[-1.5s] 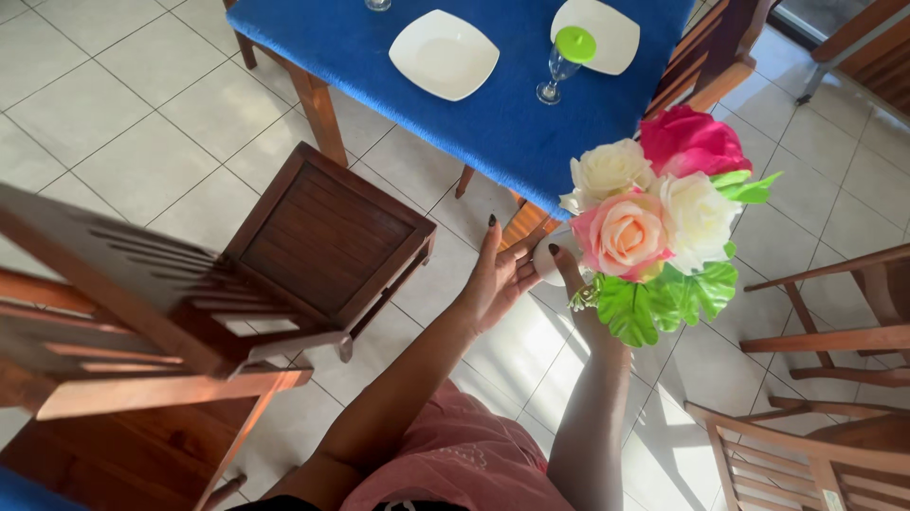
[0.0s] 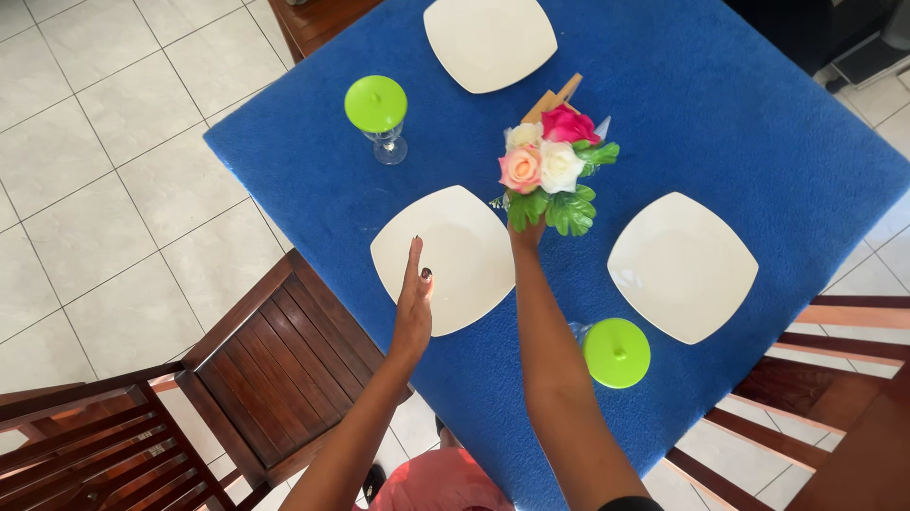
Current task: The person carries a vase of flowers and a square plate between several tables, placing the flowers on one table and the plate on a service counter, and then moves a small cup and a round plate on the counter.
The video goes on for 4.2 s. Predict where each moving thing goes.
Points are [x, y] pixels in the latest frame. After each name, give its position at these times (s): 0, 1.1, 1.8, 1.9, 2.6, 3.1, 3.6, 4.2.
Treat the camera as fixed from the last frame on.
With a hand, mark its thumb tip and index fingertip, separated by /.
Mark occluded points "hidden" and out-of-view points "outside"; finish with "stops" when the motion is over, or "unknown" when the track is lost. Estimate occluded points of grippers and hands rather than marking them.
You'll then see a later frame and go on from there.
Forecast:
white vase of artificial flowers: [549, 170] [482, 5] hidden hidden hidden hidden hidden hidden
left hand: [425, 273]/[414, 240] [419, 149]/[414, 131] [727, 306]/[746, 231] [805, 366]/[829, 289] outside outside outside outside
right hand: [511, 189]/[527, 180] [469, 160]/[493, 130] [757, 328]/[828, 339] [834, 408]/outside outside outside outside outside

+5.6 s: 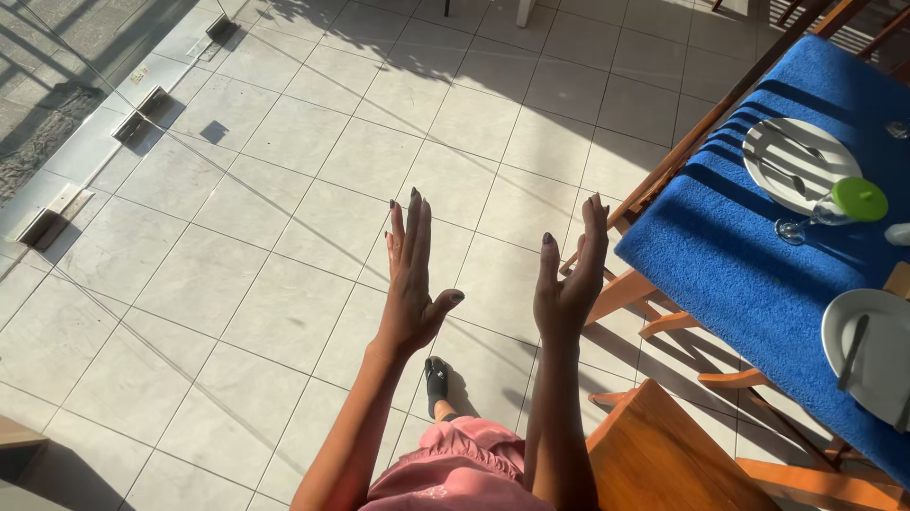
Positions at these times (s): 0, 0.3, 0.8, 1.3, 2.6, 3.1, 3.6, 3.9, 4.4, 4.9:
left hand: [467, 296]/[421, 204] [429, 95]/[394, 41] outside outside outside outside outside outside outside outside
right hand: [547, 239]/[585, 205] [499, 86]/[525, 49] outside outside outside outside outside outside outside outside

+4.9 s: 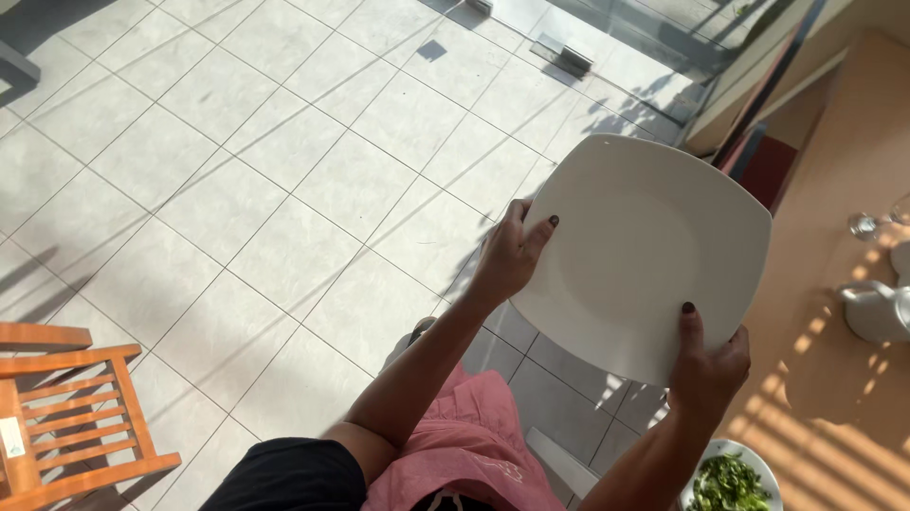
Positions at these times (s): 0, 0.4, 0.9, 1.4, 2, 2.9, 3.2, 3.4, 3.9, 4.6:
stack of white square plates: [640, 258] [323, 104] outside outside outside outside outside outside outside outside
left hand: [552, 217]/[542, 209] [259, 115]/[245, 142] [61, 11]/[76, 49] outside outside outside outside outside outside outside
right hand: [689, 306]/[709, 308] [390, 118]/[410, 119] outside outside outside outside outside outside outside outside

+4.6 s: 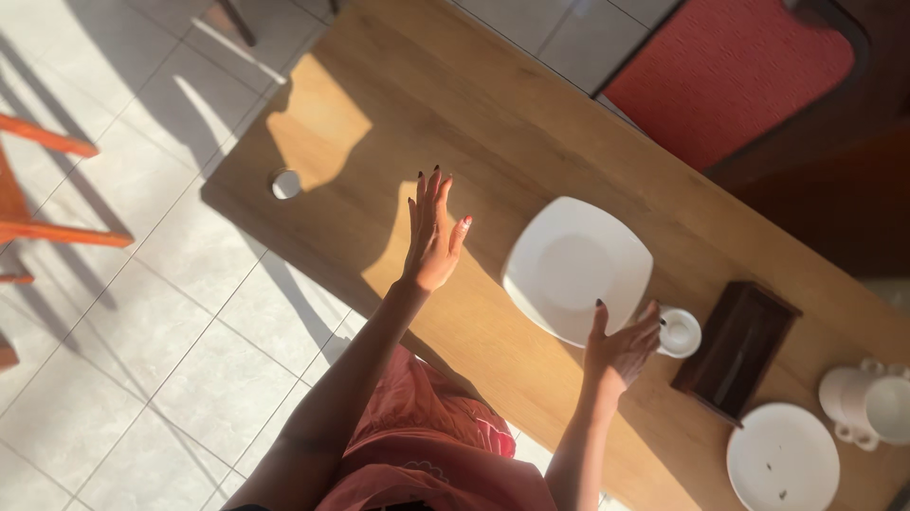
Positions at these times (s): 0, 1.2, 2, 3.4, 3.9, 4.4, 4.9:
left hand: [467, 218]/[446, 179] outside outside outside outside unknown
right hand: [599, 306]/[658, 303] outside outside outside unknown

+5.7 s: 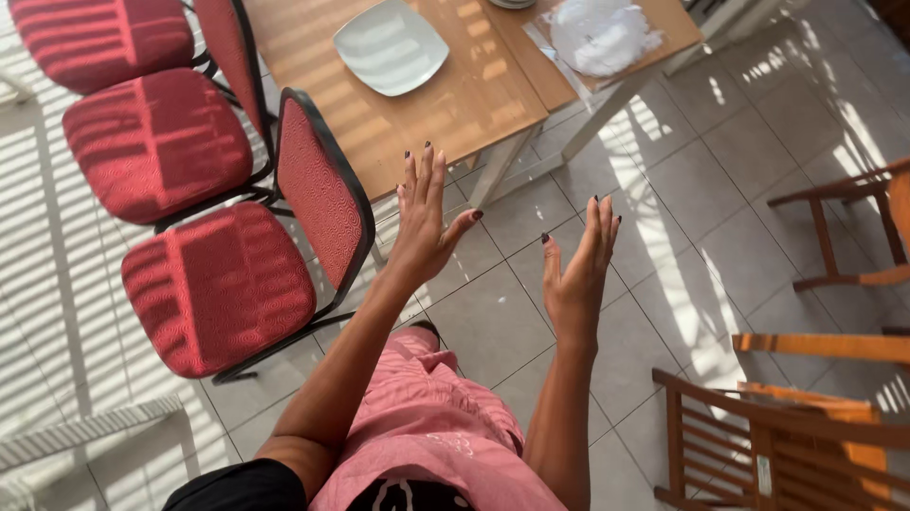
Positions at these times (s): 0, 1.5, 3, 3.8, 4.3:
white square plate: [391, 47] [398, 46] outside outside hidden
left hand: [479, 217]/[438, 156] [373, 100]/[361, 96] outside outside unknown
right hand: [551, 244]/[595, 202] [440, 54]/[443, 55] outside outside unknown

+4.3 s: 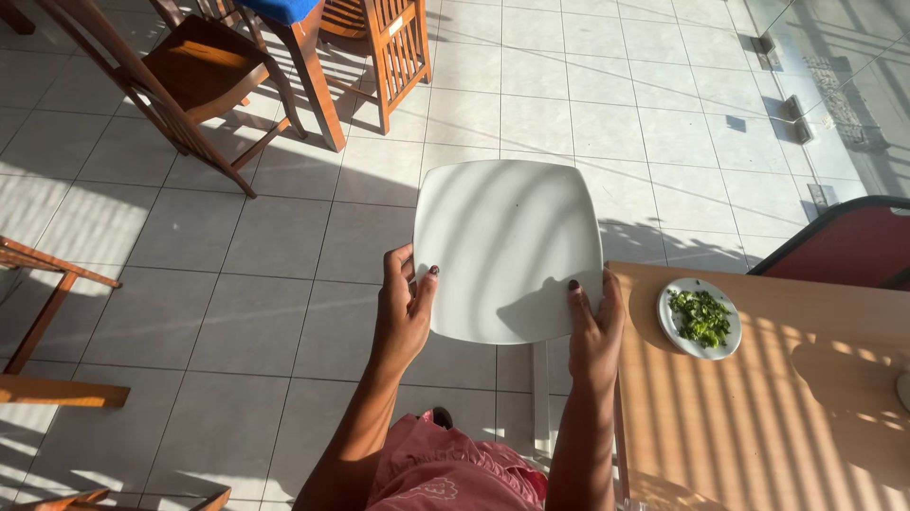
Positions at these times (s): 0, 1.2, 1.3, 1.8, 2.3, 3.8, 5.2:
white square plate: [508, 251] outside outside outside outside outside outside
left hand: [431, 273]/[421, 251] outside outside outside outside outside outside
right hand: [576, 287]/[578, 271] outside outside outside outside outside outside

